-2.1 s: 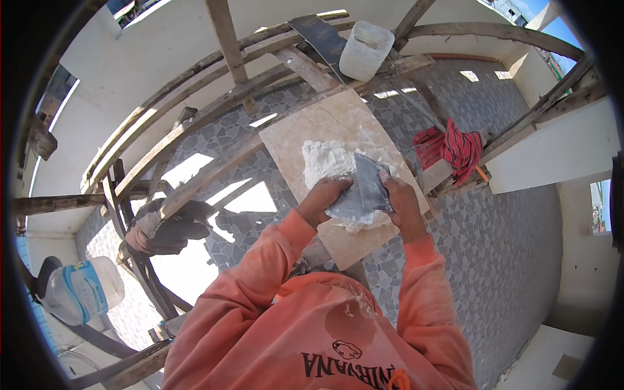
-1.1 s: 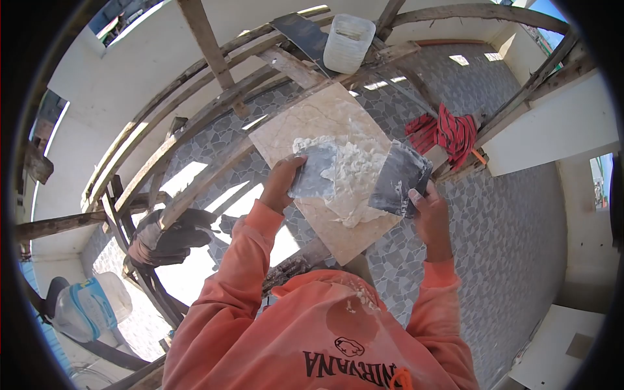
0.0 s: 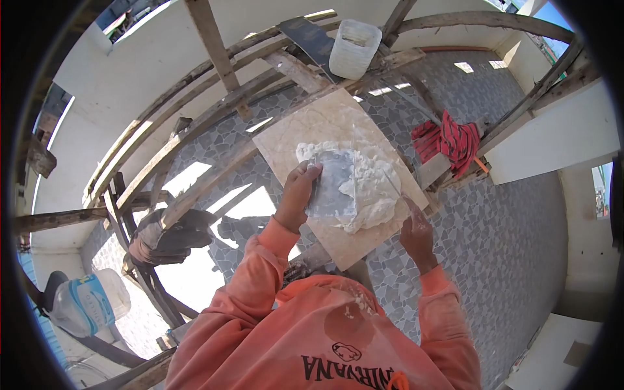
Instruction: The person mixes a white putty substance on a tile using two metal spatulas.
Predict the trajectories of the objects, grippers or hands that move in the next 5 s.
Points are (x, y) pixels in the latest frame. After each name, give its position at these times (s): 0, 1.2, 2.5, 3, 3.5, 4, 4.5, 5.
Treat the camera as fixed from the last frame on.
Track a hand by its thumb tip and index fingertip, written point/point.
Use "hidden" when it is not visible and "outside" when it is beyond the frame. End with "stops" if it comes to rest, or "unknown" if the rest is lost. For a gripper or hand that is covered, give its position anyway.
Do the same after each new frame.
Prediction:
wide metal spatula: (331, 185) (316, 180) (328, 174) (342, 174) (354, 146) (351, 137) (350, 137) (341, 136)
dark-edged metal spatula: (396, 188) (360, 166) (400, 240) (386, 216) (364, 170) (387, 198) (354, 238) (344, 192)
mound of white putty: (367, 185) (362, 192) (362, 192) (373, 187) (352, 189) (350, 184) (361, 179) (353, 163)
left hand: (319, 164)/(327, 166) (311, 163)/(305, 154) (323, 165)/(319, 156) (339, 166)/(333, 159) (350, 147)/(346, 137) (348, 140)/(348, 131) (343, 138)/(345, 128) (333, 137)/(334, 127)
right hand: (408, 218)/(405, 196) (374, 182)/(368, 167) (405, 242)/(406, 236) (387, 218)/(389, 208) (366, 169)/(363, 170) (395, 203)/(394, 198) (355, 246)/(360, 239) (349, 194)/(355, 183)

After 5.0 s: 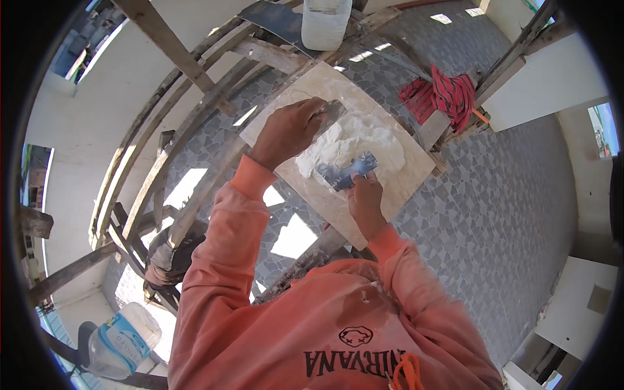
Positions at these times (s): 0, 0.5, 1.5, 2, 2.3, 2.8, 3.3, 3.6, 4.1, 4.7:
wide metal spatula: (331, 115) (342, 112) (364, 117) (342, 94) (316, 99) (324, 107) (337, 108) (339, 106) (322, 97) (317, 101)
dark-edged metal spatula: (346, 172) (352, 148) (388, 149) (370, 131) (410, 192) (368, 174) (352, 137) (349, 129) (355, 217) (325, 159)
mound of white putty: (351, 144) (333, 159) (366, 141) (337, 146) (344, 143) (346, 145) (336, 143) (337, 160) (343, 143) (336, 130)
left hand: (322, 119)/(322, 107) (335, 116)/(337, 107) (361, 116)/(358, 108) (338, 101)/(337, 90) (314, 94)/(311, 85) (323, 101)/(319, 91) (335, 106)/(332, 96) (336, 107)/(336, 97) (317, 96)/(316, 85) (311, 103)/(310, 91)
right hand: (352, 172)/(356, 159) (361, 158)/(359, 148) (391, 150)/(388, 140) (381, 135)/(378, 125) (416, 197)/(415, 189) (371, 174)/(372, 165) (355, 134)/(352, 126) (355, 132)/(353, 126) (360, 226)/(361, 222) (328, 161)/(331, 148)

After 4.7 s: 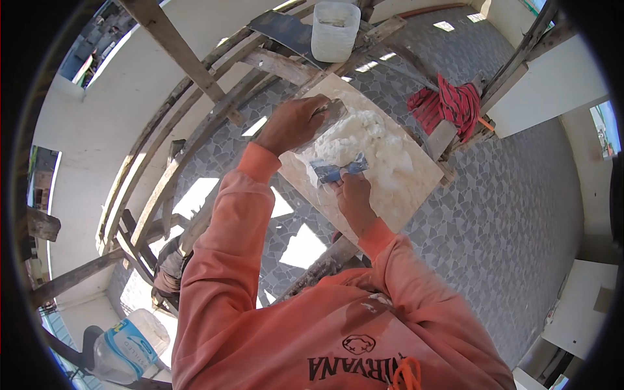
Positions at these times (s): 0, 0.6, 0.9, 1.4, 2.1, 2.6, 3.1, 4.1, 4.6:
wide metal spatula: (331, 114) (339, 103) (323, 109) (350, 126) (328, 136) (334, 178) (359, 206) (364, 218) (365, 208)
dark-edged metal spatula: (337, 170) (387, 153) (424, 175) (385, 148) (411, 154) (390, 158) (386, 169) (397, 167) (390, 165)
mound of white putty: (351, 142) (347, 147) (357, 146) (367, 140) (359, 142) (353, 135) (344, 143) stops
left hand: (326, 116)/(325, 103) (333, 105)/(335, 96) (321, 103)/(317, 93) (351, 116)/(347, 108) (320, 120)/(313, 117) (312, 173)/(313, 173) (342, 203)/(340, 206) (343, 222)/(345, 221) (346, 212)/(351, 217)
right hand: (341, 172)/(344, 159) (398, 155)/(394, 150) (433, 177)/(429, 170) (392, 148)/(387, 141) (420, 167)/(417, 156) (407, 168)/(394, 154) (400, 176)/(388, 167) (404, 176)/(396, 172) (402, 178)/(394, 172)

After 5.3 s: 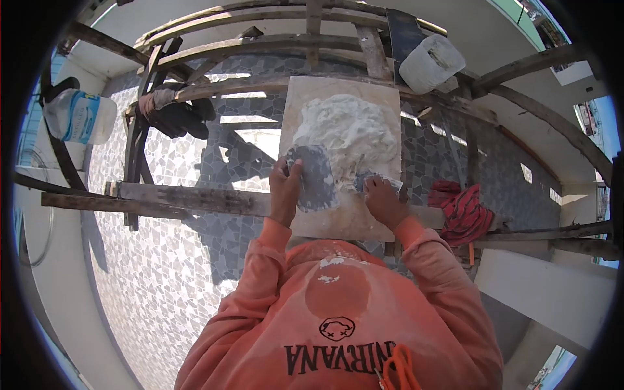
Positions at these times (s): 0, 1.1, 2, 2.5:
dark-edged metal spatula: (371, 182) (362, 179) (358, 185) (364, 191)
right hand: (366, 194)/(368, 186) (367, 191)/(368, 186) (368, 197)/(367, 189) (356, 204)/(356, 195)

